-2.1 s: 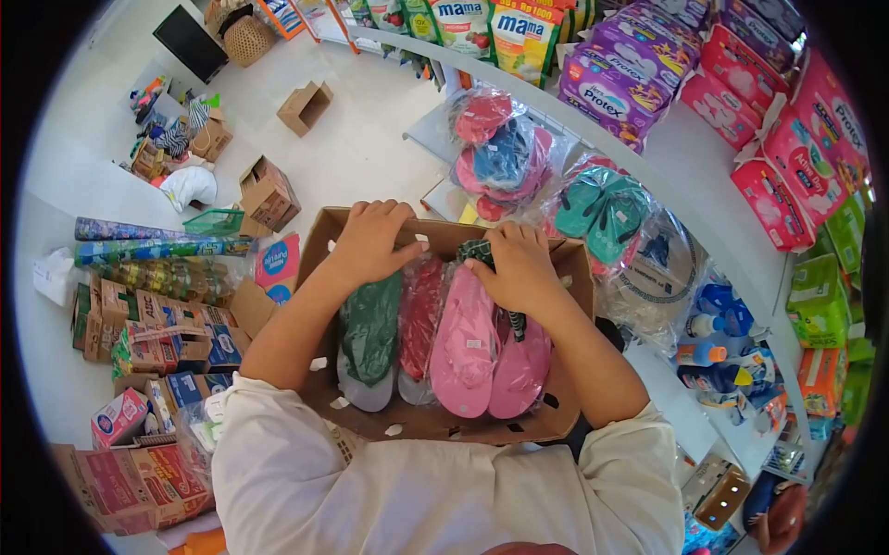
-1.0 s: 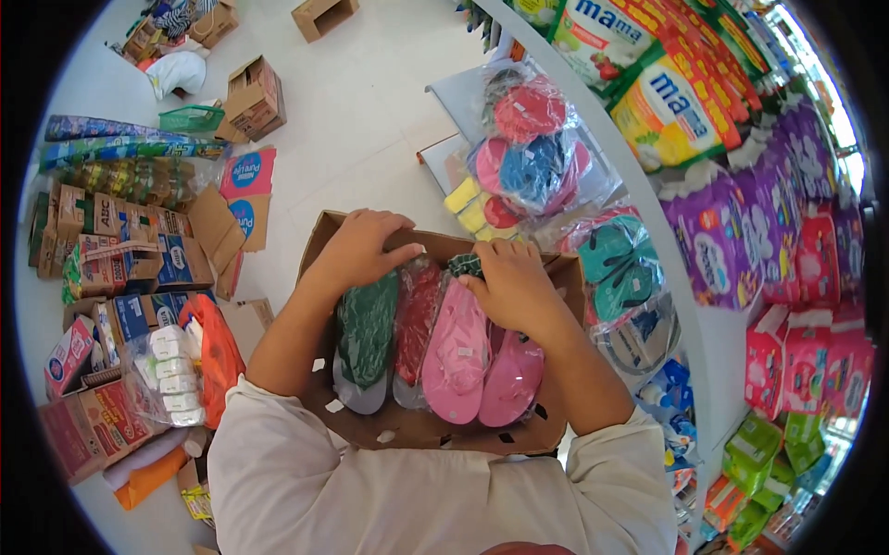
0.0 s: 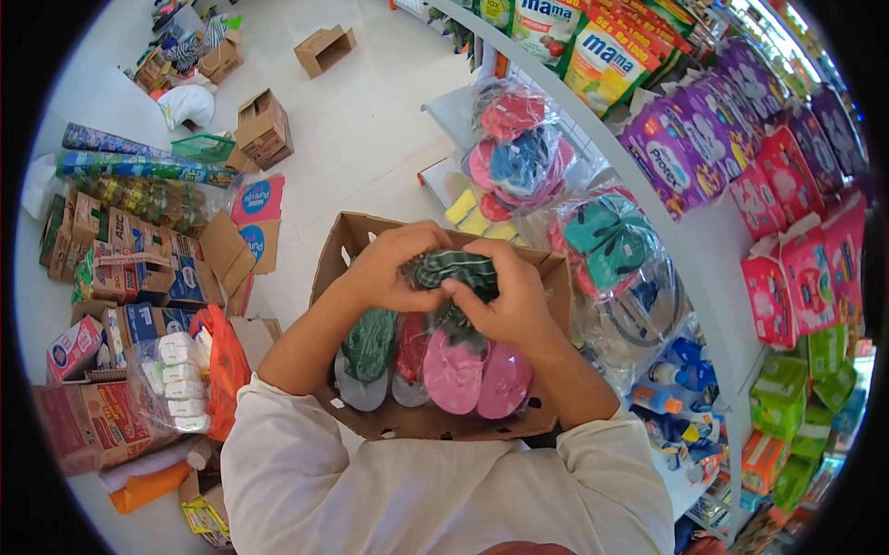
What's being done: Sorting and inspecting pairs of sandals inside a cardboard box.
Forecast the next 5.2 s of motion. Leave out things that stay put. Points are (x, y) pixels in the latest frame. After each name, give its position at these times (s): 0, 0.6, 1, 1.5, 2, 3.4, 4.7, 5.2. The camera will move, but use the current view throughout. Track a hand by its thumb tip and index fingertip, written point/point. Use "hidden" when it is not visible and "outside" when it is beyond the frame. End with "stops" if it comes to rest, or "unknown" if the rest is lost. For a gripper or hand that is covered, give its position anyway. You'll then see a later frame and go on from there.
dark green checkered cloth: (454, 275) (461, 269) (436, 341) (438, 402) (470, 320) (490, 284) (422, 285) (417, 282)
coral-red sandals in clear plastic bag: (513, 112) (513, 112) (513, 112) (513, 112) (513, 112) (504, 126) (469, 217) (473, 315)
left hand: (441, 293)/(439, 260) (461, 288)/(444, 251) (444, 369)/(464, 289) (461, 367)/(465, 322) (484, 326)/(478, 286) (490, 299)/(482, 259) (407, 191)/(438, 182) (469, 315)/(464, 239)
right hand: (451, 284)/(465, 251) (461, 277)/(482, 243) (460, 340)/(469, 328) (481, 413)/(488, 392) (470, 227)/(483, 239) (488, 163)/(515, 121) (517, 314)/(513, 255) (491, 376)/(513, 330)

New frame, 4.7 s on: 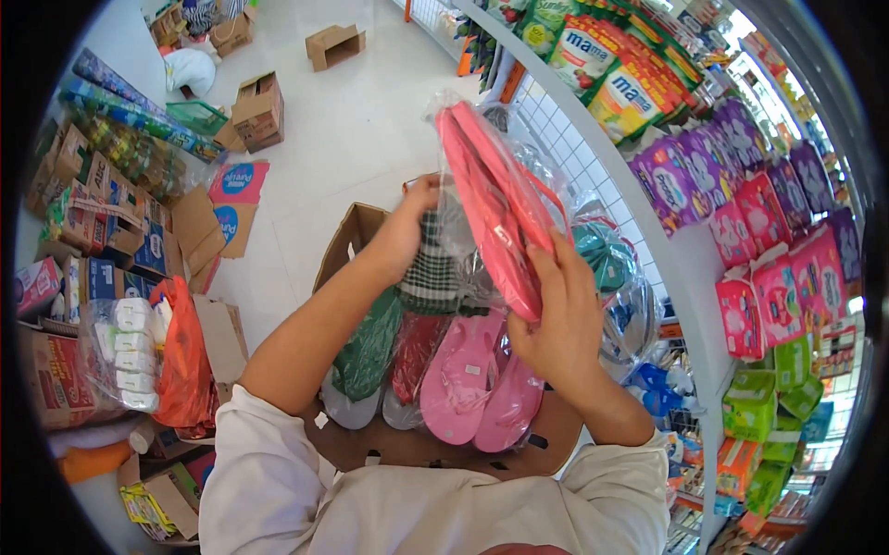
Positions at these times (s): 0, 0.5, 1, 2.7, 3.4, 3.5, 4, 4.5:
dark green checkered cloth: (432, 269) (459, 307) (480, 338) (581, 312) (655, 294) (669, 293) (546, 327) (658, 338)
coral-red sandals in clear plastic bag: (497, 205) (501, 307) (508, 321) (474, 389) (499, 278) (502, 264) (461, 308) (479, 237)
left hand: (440, 173)/(460, 175) (484, 298)/(484, 228) (486, 327)/(494, 258) (492, 324)/(485, 230) (435, 199)/(418, 171) (426, 183)/(407, 161) (465, 234)/(449, 206) (402, 163)/(387, 161)
right hand: (525, 305)/(535, 244) (502, 359)/(531, 312) (589, 247)/(583, 236) (552, 260)/(563, 242) (649, 260)/(660, 252) (661, 266)/(673, 261) (486, 311)/(504, 269) (578, 288)/(613, 260)

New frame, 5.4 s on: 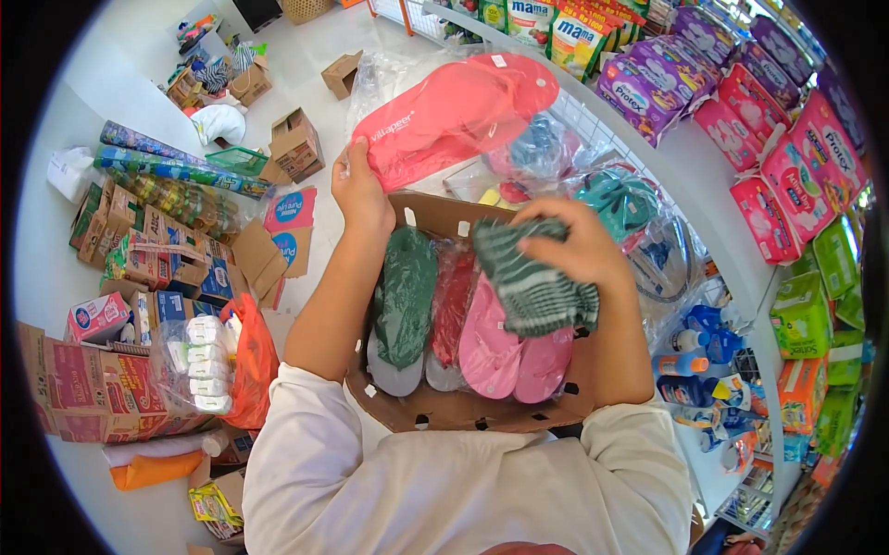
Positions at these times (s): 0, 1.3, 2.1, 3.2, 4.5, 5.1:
dark green checkered cloth: (533, 277) (493, 306) stops
coral-red sandals in clear plastic bag: (453, 117) (488, 211) (469, 233) (481, 222) (470, 255) (485, 287)
left hand: (358, 136)/(358, 135) (397, 138)/(397, 136) (458, 193)/(463, 169) (461, 208)/(440, 173) (451, 175)/(435, 173) (396, 144)/(462, 172)
right hand: (523, 247)/(518, 226) (509, 241)/(484, 223) (501, 257)/(462, 250) (531, 216)/(533, 176) (532, 213)/(499, 189) (498, 232)/(497, 208)

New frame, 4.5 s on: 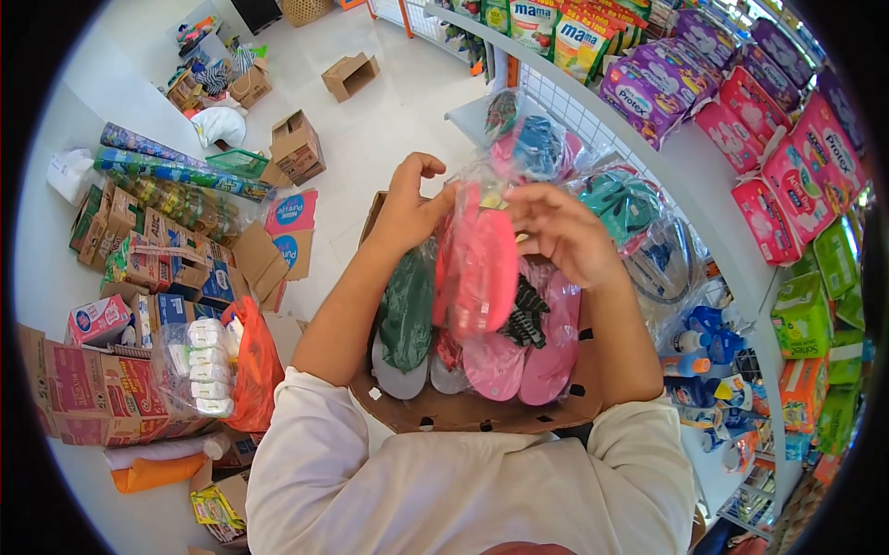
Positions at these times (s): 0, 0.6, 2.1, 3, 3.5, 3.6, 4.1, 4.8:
coral-red sandals in clear plastic bag: (476, 258) (491, 290) (491, 204) (493, 189) (501, 189) (499, 192) (499, 211) (488, 226)
left hand: (456, 178)/(441, 176) (403, 147)/(468, 175) (444, 179)/(438, 147) (387, 162)/(387, 111) (467, 196)/(450, 157) (468, 200)/(449, 163) (472, 211)/(458, 178) (465, 230)/(466, 205)
right hand: (539, 217)/(506, 193) (504, 235)/(503, 212) (547, 184)/(558, 155) (563, 183)/(589, 145) (569, 183)/(608, 141) (564, 186)/(593, 142) (555, 199)/(559, 181) (546, 210)/(545, 185)

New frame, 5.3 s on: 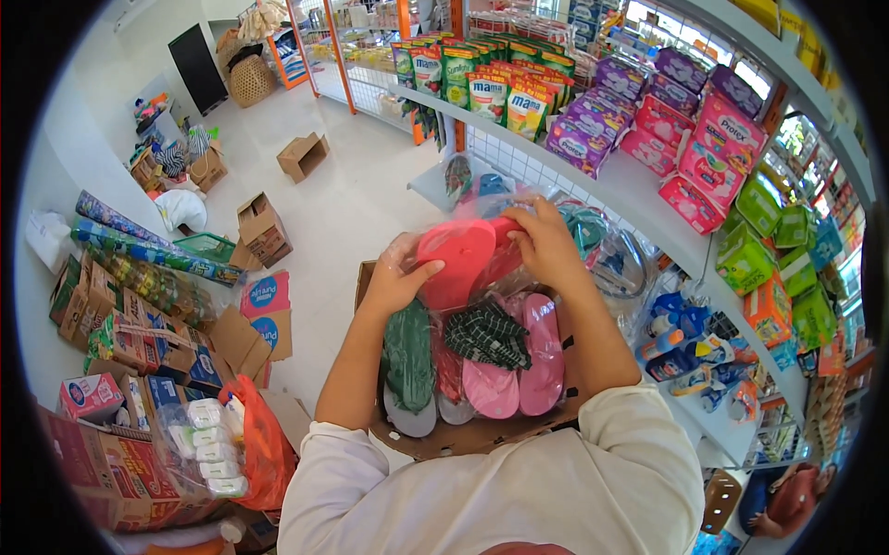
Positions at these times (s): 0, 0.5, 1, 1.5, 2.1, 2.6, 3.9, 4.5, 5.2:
brown cardboard box: (469, 350) (469, 350) (469, 350) (467, 338) (443, 321) (407, 317) (425, 279) (423, 291) (385, 289)
coral-red sandals in clear plastic bag: (467, 258) (465, 263) (450, 269) (449, 268) (433, 233) (407, 239) (421, 213) (437, 227) (391, 214)
left hand: (442, 261)/(434, 237) (441, 260)/(437, 244) (418, 267)/(401, 257) (420, 262)/(409, 254) (402, 232)/(383, 234) (383, 243)/(375, 231) (393, 191)/(364, 201) (413, 221)/(387, 207) (369, 222)/(366, 206)
right hand: (516, 234)/(508, 213) (508, 235)/(500, 214) (500, 254)/(506, 209) (519, 265)/(523, 248) (519, 230)/(516, 227) (504, 233)/(506, 231) (514, 189)/(513, 185) (519, 209)/(518, 210) (475, 190)/(477, 191)

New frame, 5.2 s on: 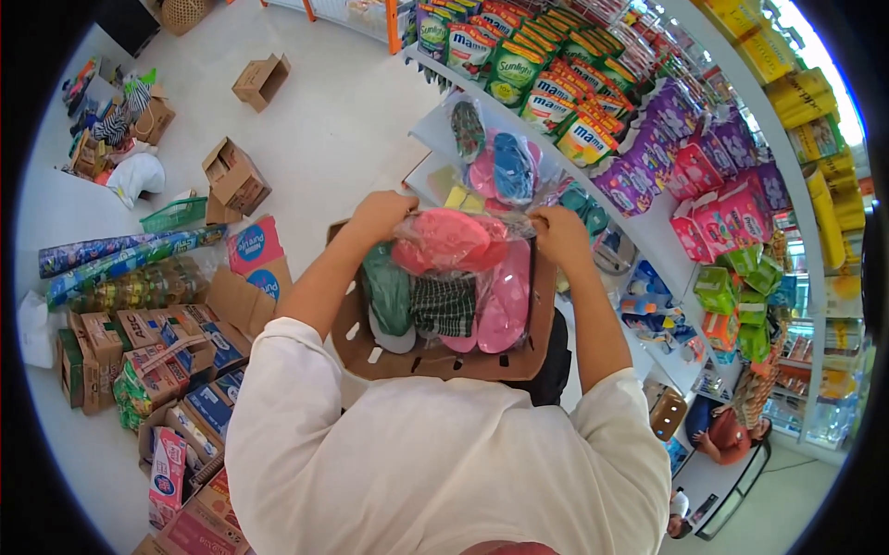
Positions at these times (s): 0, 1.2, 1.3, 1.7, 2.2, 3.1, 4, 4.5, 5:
brown cardboard box: (442, 297) (427, 293) (424, 292) (400, 278) (467, 321) (522, 344) (543, 344) (555, 352) (555, 352)
dark green checkered cloth: (443, 305) (443, 305) (443, 305) (443, 305) (443, 305) (443, 305) (523, 346) (533, 353) (548, 347)
coral-red sandals in clear plastic bag: (450, 240) (436, 228) (431, 226) (411, 203) (463, 256) (564, 324) stops
left hand: (418, 235)/(407, 211) (397, 226)/(374, 198) (392, 220)/(369, 197) (363, 197)/(342, 181) (434, 255)/(419, 243) (518, 328)/(496, 302) (486, 385)/(478, 381) (530, 384)/(514, 362) (574, 382)/(575, 358)
right hand: (532, 222)/(531, 218) (519, 205)/(517, 198) (517, 201)/(515, 194) (499, 182)/(497, 177) (533, 228)/(532, 222) (588, 302)/(586, 299) (551, 361)/(543, 348) (554, 364)/(551, 353) (588, 378)/(605, 347)

